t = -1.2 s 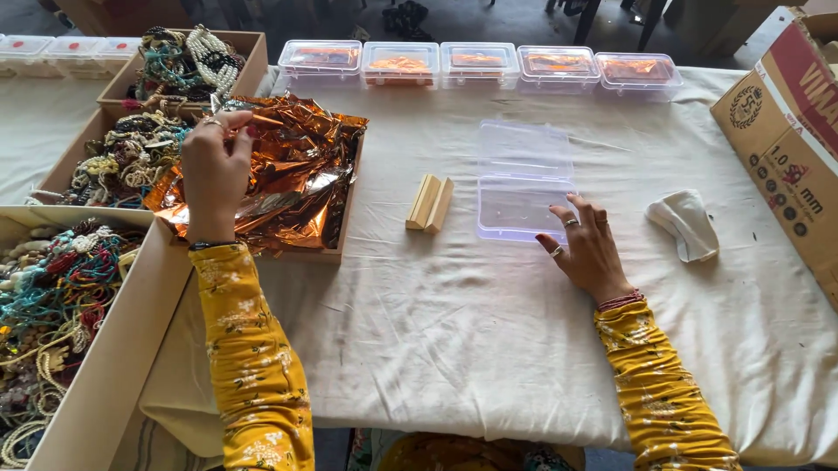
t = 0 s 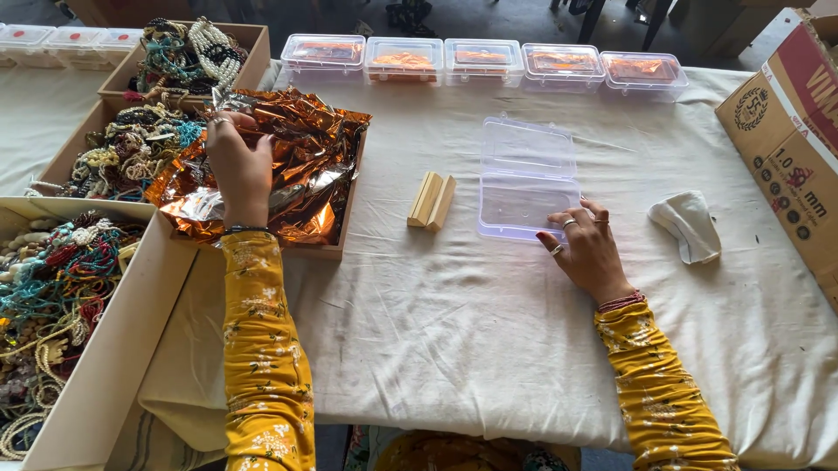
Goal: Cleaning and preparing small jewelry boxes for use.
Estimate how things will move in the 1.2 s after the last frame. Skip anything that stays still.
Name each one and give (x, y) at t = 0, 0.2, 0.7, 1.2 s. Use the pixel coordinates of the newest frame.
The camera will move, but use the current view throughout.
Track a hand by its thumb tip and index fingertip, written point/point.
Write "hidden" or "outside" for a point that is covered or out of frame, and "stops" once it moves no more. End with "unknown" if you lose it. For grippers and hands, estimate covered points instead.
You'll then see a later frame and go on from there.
left hand: (267, 135)/(249, 126) (271, 142)/(254, 127) (272, 135)/(269, 134) (254, 115)/(247, 120)

